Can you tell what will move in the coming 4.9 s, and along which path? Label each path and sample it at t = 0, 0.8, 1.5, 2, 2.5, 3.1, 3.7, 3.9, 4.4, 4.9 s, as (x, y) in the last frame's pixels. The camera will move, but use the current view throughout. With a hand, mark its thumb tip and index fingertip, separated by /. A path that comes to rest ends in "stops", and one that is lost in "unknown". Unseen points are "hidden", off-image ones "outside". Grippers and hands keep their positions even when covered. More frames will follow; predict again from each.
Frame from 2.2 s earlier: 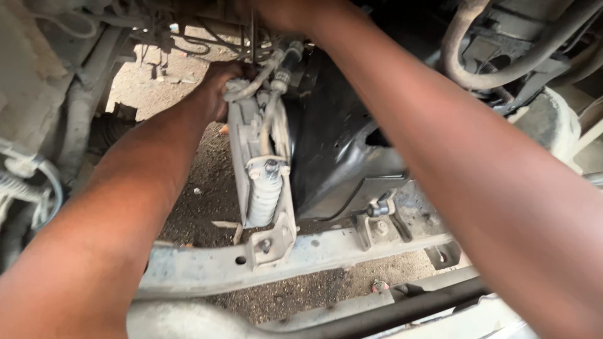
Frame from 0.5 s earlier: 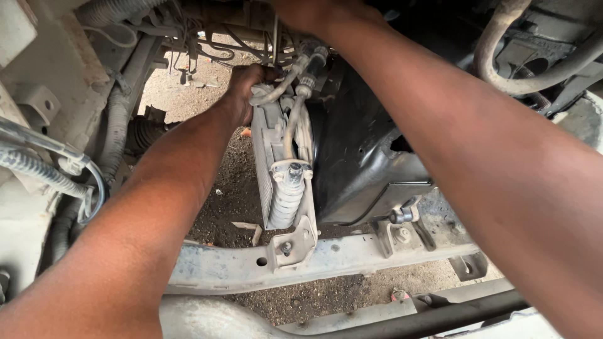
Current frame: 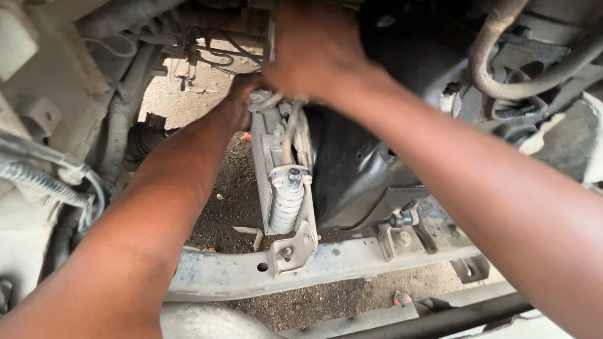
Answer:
long thin metal wrench: (271, 42) (276, 37) (280, 37) (258, 68) (276, 43) (239, 64) (283, 23) (280, 25) (272, 49) (260, 48)

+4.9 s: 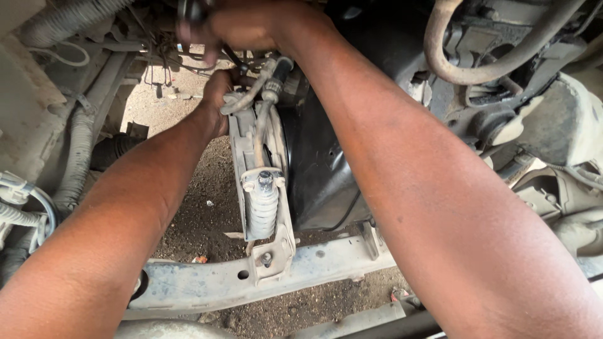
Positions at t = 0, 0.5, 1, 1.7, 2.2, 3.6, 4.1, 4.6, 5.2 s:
long thin metal wrench: (224, 49) (244, 49) (249, 50) (243, 46) (245, 51) (247, 52) (253, 49) (250, 49) (202, 52)
right hand: (186, 34)/(206, 47) (227, 6)/(244, 20) (231, 70)/(243, 63) (219, 60)/(226, 45) (231, 54)/(238, 38) (208, 49)/(217, 40) unknown

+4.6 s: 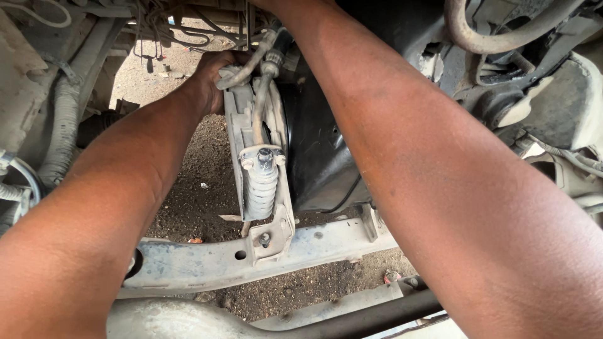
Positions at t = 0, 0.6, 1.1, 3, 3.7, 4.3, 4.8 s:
long thin metal wrench: (249, 24) (197, 23) (249, 24) (248, 30) (254, 20) (230, 30) (231, 35)
right hand: (233, 22)/(242, 8) (210, 69)/(213, 50) unknown

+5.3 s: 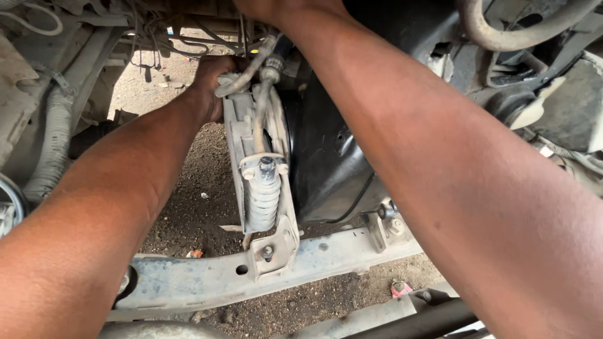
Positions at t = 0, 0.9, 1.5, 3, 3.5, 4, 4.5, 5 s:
long thin metal wrench: (244, 33) (246, 26) (234, 35) (250, 17) (214, 23) (250, 38) (250, 26) (254, 22)
left hand: (234, 64)/(238, 71) (235, 63)/(241, 70) (237, 63)/(243, 68) (238, 63)/(245, 69) (239, 59)/(244, 64) (232, 65)/(243, 67) (231, 64)/(244, 67) (236, 59)/(248, 54)

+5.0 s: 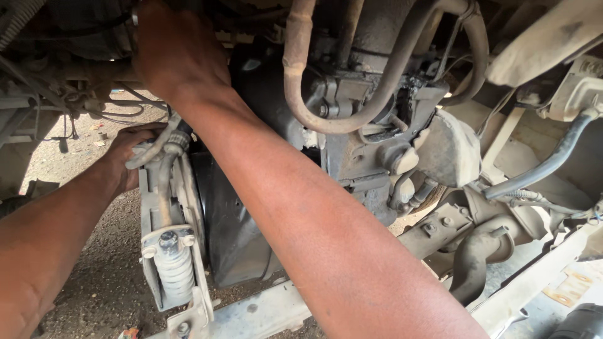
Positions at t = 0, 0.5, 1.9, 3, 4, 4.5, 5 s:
long thin metal wrench: (166, 104) (112, 118) (162, 120) (161, 110) (161, 105) (138, 111) (156, 110)
left hand: (159, 134)/(172, 127) (170, 131)/(184, 136) (162, 141)/(170, 141) stops
right hand: (153, 50)/(153, 21) (144, 146)/(132, 111) (144, 76)/(145, 59) (156, 70)/(153, 36) (132, 62)/(140, 33) (145, 144)/(144, 93) (132, 62)/(132, 42)

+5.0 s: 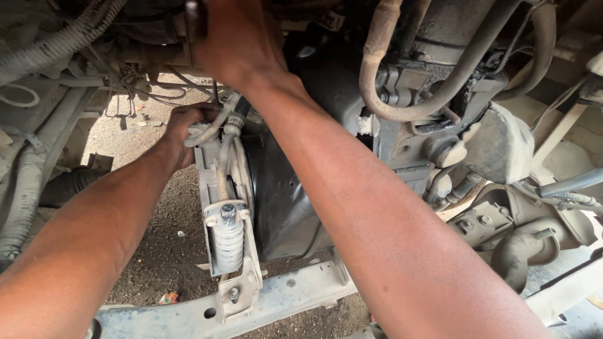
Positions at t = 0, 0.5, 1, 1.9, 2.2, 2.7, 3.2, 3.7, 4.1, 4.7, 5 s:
long thin metal wrench: (213, 83) (216, 84) (219, 78) (222, 78) (219, 82) (188, 104) (220, 83) (186, 98) (218, 86) (200, 106) (187, 70)
right hand: (203, 33)/(204, 12) (220, 37)/(225, 22) (226, 31)/(230, 24) (235, 27)/(238, 32) (205, 56)/(211, 43) (204, 123)/(196, 88) (215, 38)/(221, 48) (204, 117)/(197, 82) (210, 48)/(213, 50) (212, 128)/(208, 101) (185, 72)/(174, 49)

